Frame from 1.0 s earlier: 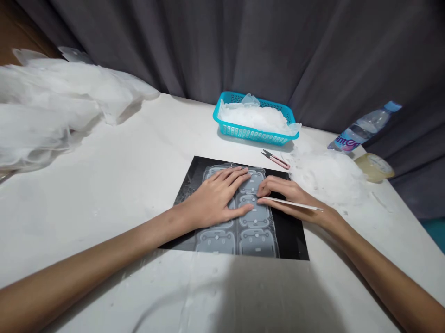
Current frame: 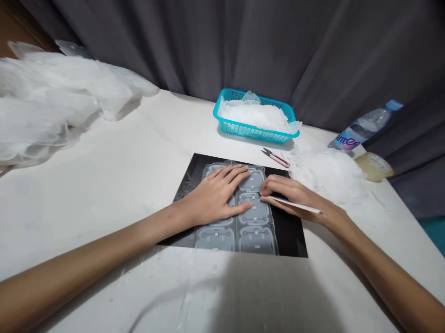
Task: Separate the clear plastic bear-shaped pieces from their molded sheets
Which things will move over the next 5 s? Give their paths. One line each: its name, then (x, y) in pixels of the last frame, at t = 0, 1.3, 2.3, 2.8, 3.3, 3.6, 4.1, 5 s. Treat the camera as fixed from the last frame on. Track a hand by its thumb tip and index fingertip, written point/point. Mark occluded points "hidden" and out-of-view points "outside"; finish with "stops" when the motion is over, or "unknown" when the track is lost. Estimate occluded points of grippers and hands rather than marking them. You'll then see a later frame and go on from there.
flat white stick tool: (296, 204) (293, 200) (295, 216) (288, 193) (286, 199) (286, 204) (292, 204) (279, 190)
clear plastic bear-shaped piece: (253, 179) (253, 179) (253, 179) (252, 176) (252, 176) (252, 177) (257, 175) (256, 165)
left hand: (253, 206)/(253, 174) (253, 205)/(252, 173) (254, 206)/(247, 166) (253, 206)/(247, 164) (252, 204)/(248, 170) (253, 200)/(248, 174) (253, 187)/(251, 184) (256, 183)/(255, 184)
right hand: (265, 199)/(265, 202) (263, 199)/(263, 199) (259, 194)/(253, 188) (262, 180)/(254, 178) (260, 193)/(253, 187) (259, 193)/(257, 189) (264, 190)/(259, 188) (260, 182)/(262, 183)

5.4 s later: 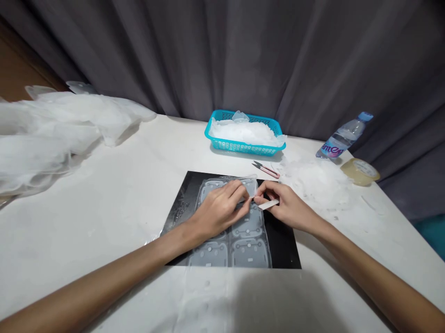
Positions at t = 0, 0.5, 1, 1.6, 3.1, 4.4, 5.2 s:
flat white stick tool: (269, 204) (266, 197) (259, 209) (260, 220) (268, 201) (255, 199) (253, 205)
clear molded plastic sheet: (229, 231) (229, 230) (230, 231) (229, 233) (230, 240) (228, 229) (228, 229)
clear plastic bear-shaped piece: (249, 186) (246, 181) (242, 193) (244, 195) (246, 198) (242, 204) (240, 201)
left hand: (247, 198)/(245, 203) (235, 188)/(235, 186) (248, 201)/(240, 192) (243, 201)/(238, 206) (242, 215)/(237, 224) (227, 177)/(227, 182) (241, 189)/(240, 196)
right hand: (256, 199)/(258, 202) (257, 199)/(253, 193) (248, 195)/(249, 199) (253, 197)/(251, 202) (249, 191)/(248, 197) (246, 197)/(239, 191) (245, 192)/(245, 193)

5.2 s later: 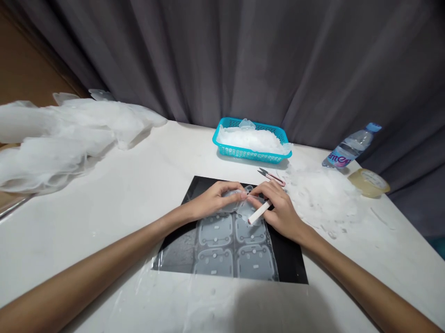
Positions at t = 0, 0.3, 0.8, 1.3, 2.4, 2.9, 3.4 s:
flat white stick tool: (259, 212) (252, 268) (275, 216) (265, 213) (280, 202) (275, 210) (274, 207)
clear plastic bear-shaped piece: (246, 207) (245, 216) (254, 200) (250, 205) (255, 208) (248, 210) (243, 208)
left hand: (248, 196)/(246, 202) (238, 179)/(235, 187) (244, 205)/(240, 202) (248, 207)/(245, 209) (244, 215)/(247, 204) (241, 212)/(240, 208) (238, 209)/(237, 206)
right hand: (251, 198)/(251, 200) (248, 233)/(248, 241) (264, 194)/(259, 188) (249, 202)/(248, 199) (256, 197)/(256, 196) (254, 205)/(255, 202) (253, 209)/(258, 205)

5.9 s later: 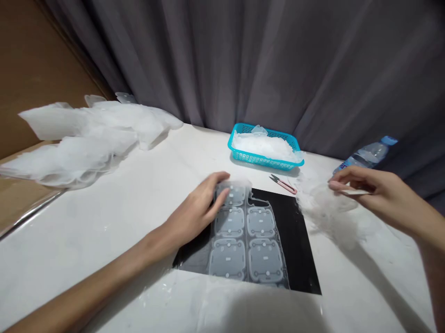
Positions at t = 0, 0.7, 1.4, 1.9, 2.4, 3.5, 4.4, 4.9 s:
flat white stick tool: (353, 192) (304, 252) (289, 220) (270, 209) stops
pink thread snips: (283, 184) (283, 184) (283, 184) (283, 185) (282, 185) (278, 232) stops
clear molded plastic sheet: (246, 237) (249, 226) stops
clear plastic bear-shaped piece: hidden (250, 233) (254, 231) (246, 230) (246, 233) (254, 241) (248, 243) (247, 244)
left hand: (230, 197)/(233, 183) (257, 241)/(260, 236) (249, 235)/(263, 233) (252, 234)/(259, 233) (252, 236)/(261, 234) (249, 245)/(263, 239) (250, 246)/(258, 239) (253, 248)/(258, 241)
right hand: (323, 188)/(328, 189) (266, 237)/(274, 236) (267, 216)/(265, 210) (281, 187)/(280, 182) (285, 187)/(281, 192) (280, 234)/(260, 232) (279, 237)/(259, 233) (281, 236)/(264, 235)

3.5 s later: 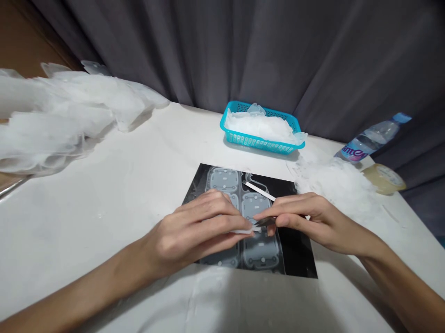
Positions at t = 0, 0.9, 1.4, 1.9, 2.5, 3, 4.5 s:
pink thread snips: (273, 223) (269, 224) (270, 222) (269, 223) (267, 224) (267, 224) (280, 205)
clear plastic bear-shaped piece: (245, 231) (238, 234) (237, 235) (239, 237) (241, 238) (240, 237) (235, 231)
left hand: (240, 236)/(255, 230) (241, 236)/(250, 230) (244, 239)/(250, 231) (247, 241)/(250, 234) (244, 237)/(247, 235) (245, 236)/(246, 233) (244, 231)/(245, 231)
right hand: (275, 223)/(252, 221) (273, 227)/(251, 222) (276, 225)/(257, 224) (277, 228)/(255, 223) (276, 231)/(255, 220) (276, 232)/(256, 221) (282, 210)/(262, 206)

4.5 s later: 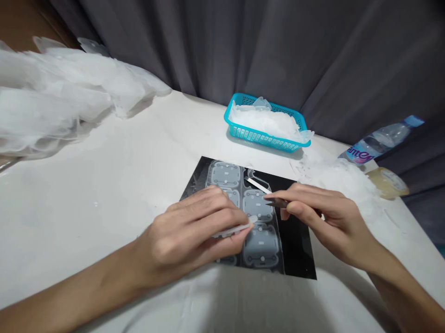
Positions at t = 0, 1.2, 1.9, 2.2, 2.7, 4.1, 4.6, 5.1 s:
pink thread snips: (286, 203) (287, 172) (290, 176) stops
clear plastic bear-shaped piece: (236, 228) (236, 223) (245, 223) (245, 222) (252, 214) (245, 200) (275, 113) hidden
left hand: (246, 229)/(248, 229) (254, 237)/(233, 230) (247, 236)/(236, 231) (241, 227)/(238, 227) (250, 219)/(239, 194) (247, 214)/(243, 194) (226, 189)/(223, 177) (221, 198)/(224, 173)
right hand: (288, 210)/(266, 204) (280, 182)/(274, 165) (262, 228)/(261, 222) (261, 228)/(257, 225) (264, 199)/(263, 206) (253, 194)/(250, 200) (288, 111)/(284, 121) (278, 170)/(278, 165)

